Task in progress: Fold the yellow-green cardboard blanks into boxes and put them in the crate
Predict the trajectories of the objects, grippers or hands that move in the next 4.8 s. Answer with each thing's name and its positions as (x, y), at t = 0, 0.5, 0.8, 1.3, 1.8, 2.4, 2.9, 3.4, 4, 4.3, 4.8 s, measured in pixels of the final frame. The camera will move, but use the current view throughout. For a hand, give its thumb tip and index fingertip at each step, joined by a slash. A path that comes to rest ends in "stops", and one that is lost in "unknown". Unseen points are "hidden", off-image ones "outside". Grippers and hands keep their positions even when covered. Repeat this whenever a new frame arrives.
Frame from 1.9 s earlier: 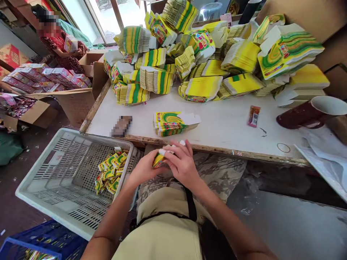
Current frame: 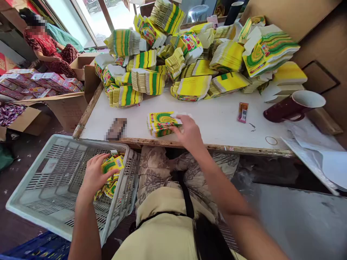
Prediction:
yellow-green cardboard box: (164, 119) (159, 126) (136, 151) (151, 155) (159, 156) (158, 157) (157, 155) (158, 158) (153, 159) (109, 166) hidden
yellow-green cardboard box: hidden hidden (165, 118) (165, 118) (165, 118) (165, 118) (165, 118) (165, 118) (165, 118) (164, 118) (146, 142)
left hand: (122, 167)/(115, 156) (159, 159)/(155, 141) (127, 148)/(138, 145) (136, 155)/(145, 146) (162, 164)/(154, 145) (159, 165)/(156, 149) (156, 163)/(153, 150) (157, 166)/(157, 151) (154, 166)/(152, 150) (117, 169)/(106, 157) (147, 153)/(151, 137)
right hand: (170, 129)/(170, 120) (167, 133)/(167, 128) (145, 171)/(147, 158) (166, 153)/(167, 158) (162, 150)/(158, 141) (160, 160)/(153, 150) (162, 161)/(157, 150) (162, 162)/(156, 158) (153, 167)/(152, 145) (170, 125)/(169, 117) (158, 147)/(157, 136)

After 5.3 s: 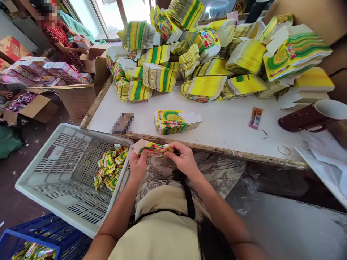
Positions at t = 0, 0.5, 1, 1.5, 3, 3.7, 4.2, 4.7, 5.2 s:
yellow-green cardboard box: (152, 148) (164, 149) (165, 156) (162, 151) hidden hidden hidden hidden hidden
yellow-green cardboard box: (173, 117) (173, 117) (173, 117) (173, 117) (147, 139) (158, 142) (165, 150) (164, 159) (162, 151)
left hand: (146, 149)/(149, 144) (167, 163)/(163, 144) (164, 164)/(165, 151) (159, 160)/(158, 147) (148, 142)/(154, 128) (141, 147)/(147, 132) (167, 161)/(162, 141) (165, 164)/(161, 141) (162, 160)/(161, 145)
right hand: (163, 152)/(164, 151) (167, 153)/(168, 142) (164, 156)/(161, 142) (167, 156)/(160, 150) (158, 148)/(160, 135) (171, 145)/(171, 147) (167, 147)/(164, 135) (166, 159)/(158, 144) (167, 158)/(161, 146)

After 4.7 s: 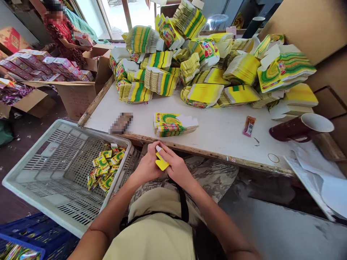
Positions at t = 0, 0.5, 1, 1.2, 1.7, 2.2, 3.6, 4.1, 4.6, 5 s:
yellow-green cardboard box: (162, 160) (160, 153) (157, 155) (121, 152) hidden hidden hidden hidden hidden hidden
yellow-green cardboard box: (172, 120) (172, 120) (172, 120) (170, 119) (162, 126) (151, 145) (160, 154) (158, 157) (159, 153) (112, 158)
left hand: (162, 166)/(159, 143) (159, 161)/(159, 146) (154, 162)/(153, 148) (126, 161)/(120, 146) (157, 158)/(155, 139) (147, 149)/(150, 141) (156, 164)/(156, 151) (159, 165)/(159, 151) (158, 162)/(157, 147) (122, 161)/(113, 147)
right hand: (163, 160)/(157, 145) (164, 159)/(159, 148) (161, 159)/(161, 141) (173, 131)/(175, 120) (167, 137)/(172, 127) (158, 156)/(158, 153) (163, 159)/(160, 145) (163, 163)/(159, 157) (159, 159)/(159, 145) (175, 126)/(176, 117)

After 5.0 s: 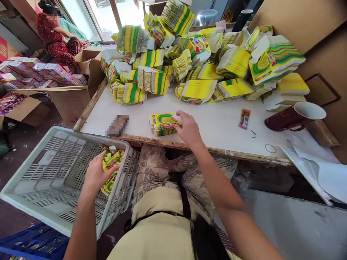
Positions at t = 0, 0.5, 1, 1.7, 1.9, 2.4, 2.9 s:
yellow-green cardboard box: (166, 119) (148, 141) (149, 148) (162, 154) (164, 163) (158, 158) (160, 160)
left hand: (120, 164)/(110, 151) (146, 151)/(149, 135) (144, 154)/(145, 143) (160, 163)/(159, 145) (162, 168)/(165, 155) (156, 169)/(154, 154) (160, 170)/(158, 155)
right hand: (172, 125)/(172, 116) (157, 146)/(159, 134) (161, 152)/(160, 151) (164, 151)/(165, 137) (163, 154)/(155, 145) (163, 161)/(156, 150) (163, 165)/(159, 161)

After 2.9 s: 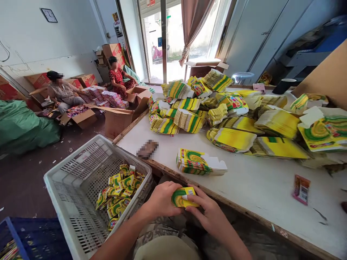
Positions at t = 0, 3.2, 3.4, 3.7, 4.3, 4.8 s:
yellow-green cardboard box: (196, 157) (180, 195) (174, 190) (177, 190) (177, 189) (137, 173)
right hand: (187, 204)/(183, 199) (181, 192)/(178, 189) (177, 195)/(178, 179) (187, 195)/(187, 178) (185, 202)/(182, 189) (201, 162)/(203, 154)

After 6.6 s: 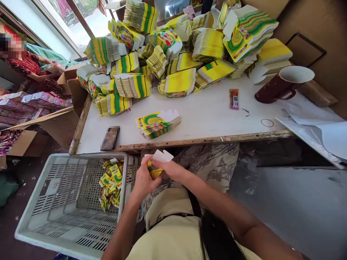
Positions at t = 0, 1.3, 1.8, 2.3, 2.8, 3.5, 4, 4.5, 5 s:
yellow-green cardboard box: (156, 166) (133, 160) hidden hidden hidden hidden hidden hidden hidden
yellow-green cardboard box: (155, 120) (155, 120) (150, 118) (124, 159) (134, 165) (145, 159) (154, 162) (158, 163) (151, 165)
left hand: (158, 173)/(151, 157) (137, 168)/(128, 156) (134, 170)/(127, 159) (118, 158)/(124, 153) (127, 162)/(127, 159) (119, 164)/(120, 147) (158, 170)/(149, 153) (158, 172)/(155, 156) (151, 172)/(148, 158)
right hand: (151, 161)/(146, 155) (151, 157)/(146, 139) (159, 124)/(156, 113) (137, 177)/(139, 163) (151, 162)/(149, 161) (158, 158)/(154, 159) (155, 158)/(151, 149) (156, 160)/(149, 152) (157, 166)/(148, 155)

